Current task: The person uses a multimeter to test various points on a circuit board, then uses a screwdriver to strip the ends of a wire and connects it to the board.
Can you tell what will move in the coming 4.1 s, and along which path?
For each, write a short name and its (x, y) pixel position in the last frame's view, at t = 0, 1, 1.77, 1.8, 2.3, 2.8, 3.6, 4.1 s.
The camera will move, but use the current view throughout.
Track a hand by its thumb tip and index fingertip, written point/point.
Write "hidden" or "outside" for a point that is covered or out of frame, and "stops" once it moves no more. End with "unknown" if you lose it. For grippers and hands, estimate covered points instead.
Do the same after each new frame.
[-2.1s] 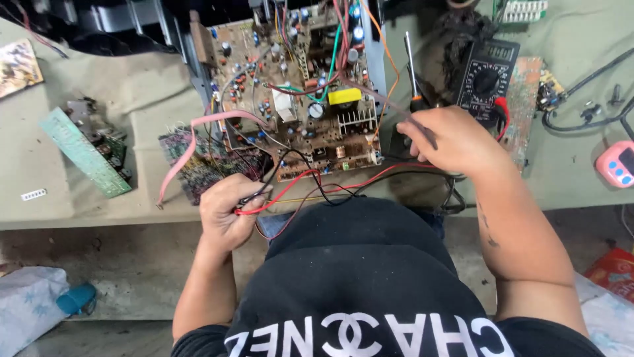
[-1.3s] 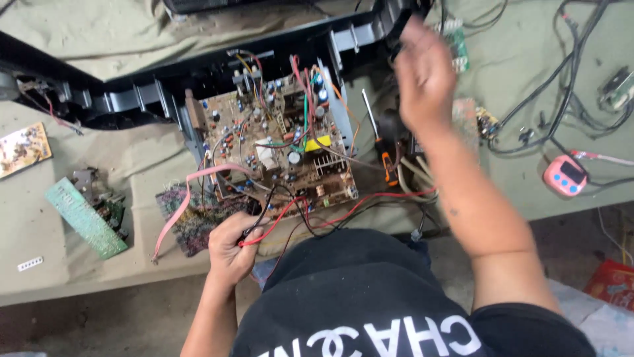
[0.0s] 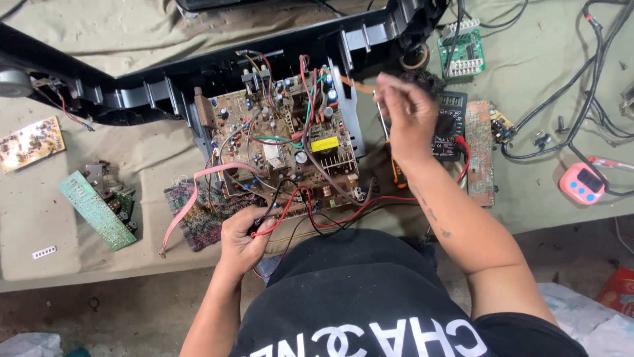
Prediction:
red multimeter probe: (260, 233) (337, 254) (348, 224) (349, 228) (415, 230) (373, 238) (434, 219) (377, 220)
black multimeter probe: (258, 222) (331, 247) (258, 237) (255, 237) (202, 230) (285, 229) (141, 246) (267, 222)
thin orange wire: (361, 87) (354, 142) stops
left hand: (274, 216)/(280, 211) (342, 245)/(338, 233) (333, 239)/(351, 227) (333, 238)/(350, 226) (198, 195)/(189, 195) (267, 232)/(281, 231) (151, 298)/(131, 265) (240, 250)/(275, 215)
right hand: (386, 87)/(380, 81) (334, 272)/(334, 248) (339, 224)/(319, 216) (342, 221)/(321, 210) (441, 206)/(420, 212) (374, 229)/(369, 225) (424, 207)/(429, 208) (384, 225)/(366, 212)

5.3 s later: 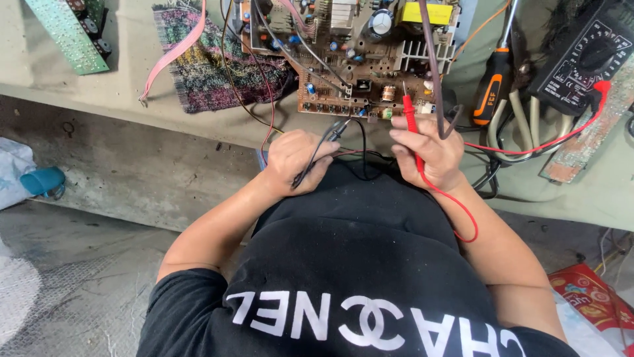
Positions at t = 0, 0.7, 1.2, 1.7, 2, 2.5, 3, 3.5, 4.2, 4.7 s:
red multimeter probe: (412, 129) (422, 159) (424, 158) (426, 156) (423, 152) (426, 153) (428, 151) (429, 147) (429, 138) (431, 136)
black multimeter probe: (319, 154) (338, 154) (364, 161) (371, 156) (370, 156) (371, 154) (371, 153) (370, 145) (338, 126) (336, 125)
left hand: (328, 158)/(338, 149) (350, 151)/(355, 149) (379, 156)/(381, 150) (380, 151)/(380, 147) (380, 150)/(379, 148) (380, 148)/(382, 146) (381, 147)/(380, 145) (375, 151)/(380, 146) (358, 121)/(360, 117) (362, 118)/(363, 114)
right hand: (396, 148)/(390, 136) (413, 165)/(409, 153) (410, 146)/(415, 143) (413, 143)/(415, 141) (413, 140)/(413, 138) (415, 137)/(415, 139) (415, 138)/(414, 138) (418, 136)/(417, 135) (419, 129)/(414, 129) (413, 131)/(416, 127)

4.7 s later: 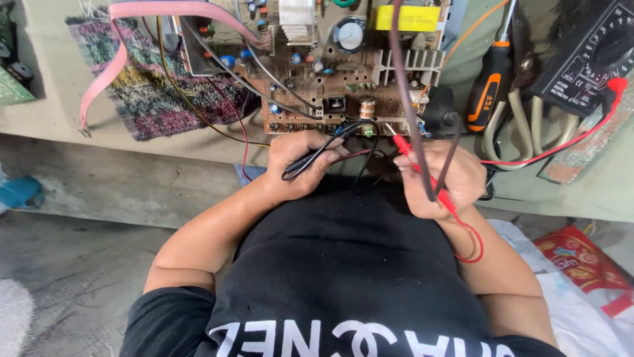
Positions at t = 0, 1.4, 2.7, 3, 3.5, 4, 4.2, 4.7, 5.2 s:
red multimeter probe: (421, 169) (421, 140) (395, 180) (360, 174) (343, 169) (345, 169) (348, 168) (368, 180) (363, 175)
black multimeter probe: (309, 159) (293, 158) (269, 172) (263, 171) (276, 174) (283, 178) (289, 181) (299, 179) (289, 180)
left hand: (339, 149)/(341, 141) (317, 144)/(320, 146) (294, 170)/(297, 160) (281, 166)/(286, 157) (291, 172)/(293, 162) (293, 172)/(300, 165) (308, 169)/(309, 161) (311, 157)/(319, 156) (304, 166)/(303, 157)
right hand: (400, 162)/(404, 156) (414, 127)/(407, 126) (374, 160)/(379, 162) (337, 166)/(344, 161) (318, 159)/(329, 161) (317, 149)/(327, 156) (321, 155)/(326, 156) (345, 177)/(342, 161) (335, 169)/(337, 158)

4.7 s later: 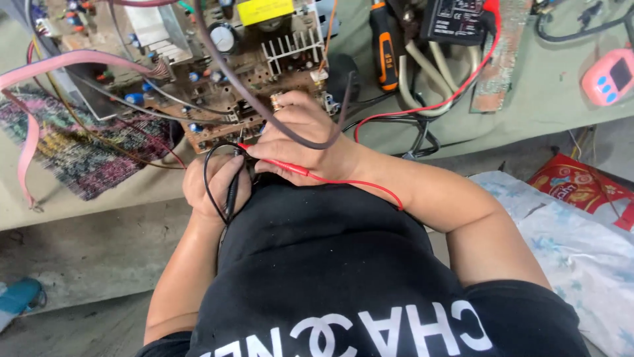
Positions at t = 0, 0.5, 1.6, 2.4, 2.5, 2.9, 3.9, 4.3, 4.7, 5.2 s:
red multimeter probe: (279, 164) (283, 163) (251, 169) (257, 164) stops
black multimeter probe: (234, 186) (228, 191) (217, 191) (217, 190) (216, 189) (219, 188) (224, 187) stops
left hand: (240, 163)/(245, 160) (239, 174)/(232, 166) (223, 183)/(229, 170) (219, 179)/(230, 169) (218, 184)/(230, 169) (222, 184)/(232, 169) (233, 178)/(234, 170) stops
right hand: (253, 166)/(250, 154) (256, 166)/(255, 155) (225, 173)/(235, 160) (229, 169)/(238, 157) stops

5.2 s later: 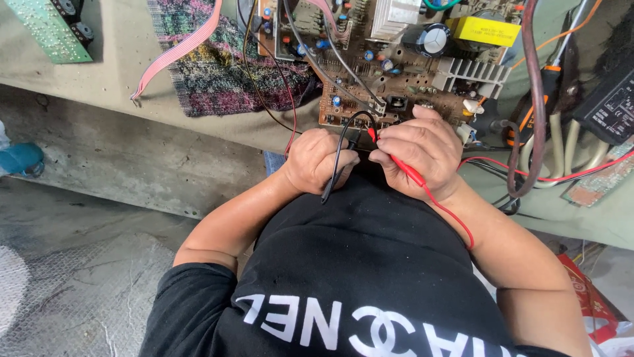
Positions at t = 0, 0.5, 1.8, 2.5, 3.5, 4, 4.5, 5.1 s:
red multimeter probe: (399, 162) (410, 165) (413, 168) (405, 165) (391, 155) stops
black multimeter probe: (339, 167) (332, 169) (345, 163) (342, 168) (320, 160) (323, 156) stops
left hand: (350, 161)/(355, 156) (346, 164)/(352, 155) (358, 159)/(358, 155) (355, 157)/(359, 152) (338, 143)/(334, 139) (339, 141)/(340, 137) stops
right hand: (370, 154)/(378, 148) (390, 154)/(391, 148) (395, 157)/(391, 152) (379, 157)/(385, 150) (361, 147)/(366, 140) (358, 140)/(361, 136) (362, 143)/(363, 138) (363, 145)/(362, 141)

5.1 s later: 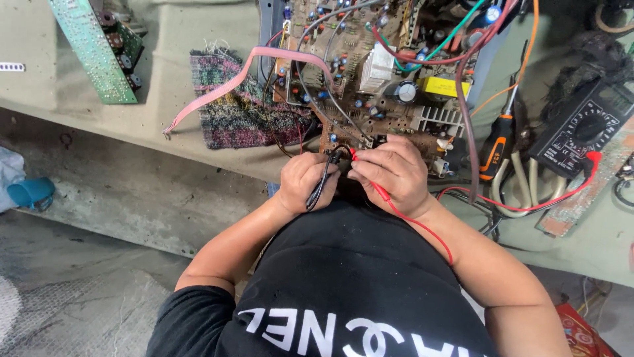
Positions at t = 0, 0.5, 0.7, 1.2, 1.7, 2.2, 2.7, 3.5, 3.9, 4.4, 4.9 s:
black multimeter probe: (321, 183) (322, 182) (321, 184) (321, 184) (321, 185) (322, 183) (329, 179) (326, 180) (317, 187) (310, 182) (307, 180)
left hand: (335, 171)/(334, 168) (336, 170)/(336, 168) (335, 170)/(336, 167) (334, 172)/(334, 168) (334, 171)/(335, 168) (338, 168)/(339, 167) (342, 171)/(340, 169) (341, 172)/(337, 168) (333, 169)/(328, 170) (322, 175)/(321, 171) (325, 165)/(324, 162)
right hand: (352, 170)/(352, 167) (353, 169)/(352, 166) (352, 170)/(352, 167) (354, 169)/(353, 166) (353, 169)/(353, 166) (367, 168)/(365, 165) (367, 170)/(364, 165) (365, 173)/(362, 166) (357, 176)/(355, 170) (357, 166)/(353, 165) (356, 165)/(354, 161)

